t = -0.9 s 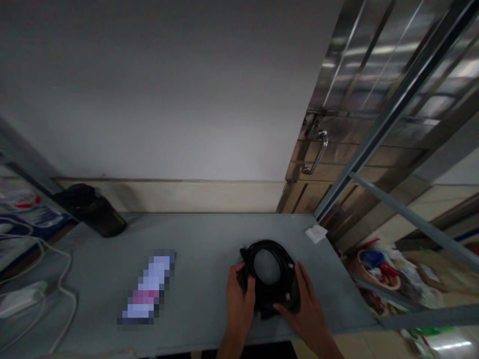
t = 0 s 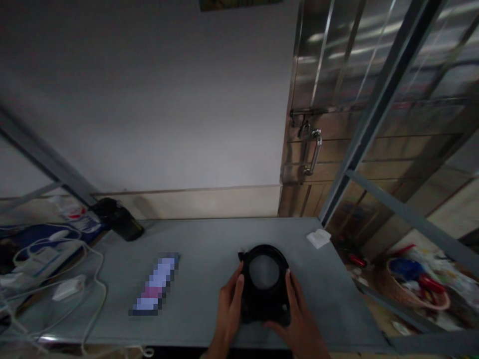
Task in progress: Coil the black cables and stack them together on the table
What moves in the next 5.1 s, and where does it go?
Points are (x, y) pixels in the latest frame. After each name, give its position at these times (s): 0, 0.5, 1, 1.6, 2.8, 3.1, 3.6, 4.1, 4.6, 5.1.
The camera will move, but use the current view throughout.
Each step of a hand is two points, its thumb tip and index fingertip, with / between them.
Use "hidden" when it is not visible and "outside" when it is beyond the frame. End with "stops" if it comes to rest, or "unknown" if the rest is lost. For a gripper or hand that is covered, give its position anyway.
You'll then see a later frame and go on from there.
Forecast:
black cable: (264, 281) (261, 277) (263, 277) (270, 258) (270, 261) (270, 261) (270, 261) (270, 261) (270, 259) (275, 243)
left hand: (241, 276)/(246, 264) (246, 281)/(247, 261) (226, 305)/(225, 279) (205, 303)/(206, 290) (204, 304)/(207, 293) stops
right hand: (268, 315)/(289, 276) (260, 300)/(287, 273) (249, 321)/(255, 288) (259, 281)/(267, 265) (303, 302)/(315, 291) (303, 302)/(314, 291) (303, 303)/(313, 291) (303, 303)/(313, 292) (264, 294)/(271, 274) (262, 259)/(267, 250)

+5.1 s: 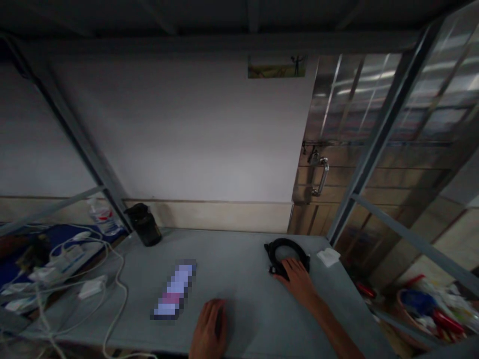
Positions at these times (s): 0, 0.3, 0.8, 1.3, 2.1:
black cable: (287, 258) (287, 256) (285, 255) (293, 241) (297, 234)
right hand: (275, 273)/(279, 265) (283, 263)/(283, 258) (279, 258)/(282, 253) (297, 223)/(299, 223) (310, 208)/(309, 214)

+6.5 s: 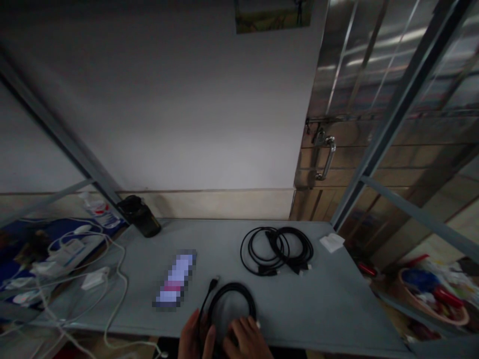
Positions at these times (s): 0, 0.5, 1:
black cable: (231, 311) (225, 304) (220, 274)
right hand: (220, 351)/(221, 351) (231, 337)/(228, 314) (273, 276)/(271, 270)

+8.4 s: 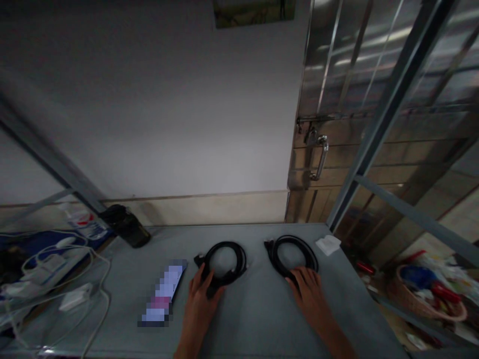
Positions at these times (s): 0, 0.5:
left hand: (221, 283)/(214, 270) (216, 308)/(214, 289)

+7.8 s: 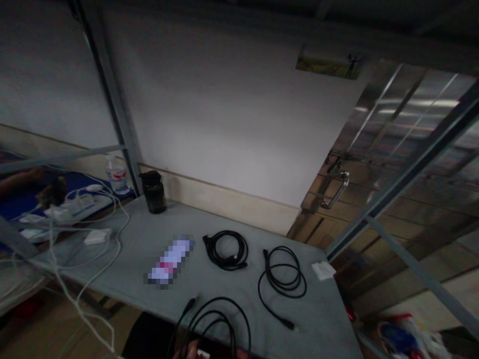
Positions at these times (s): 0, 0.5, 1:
black cable: hidden (220, 310) (225, 242)

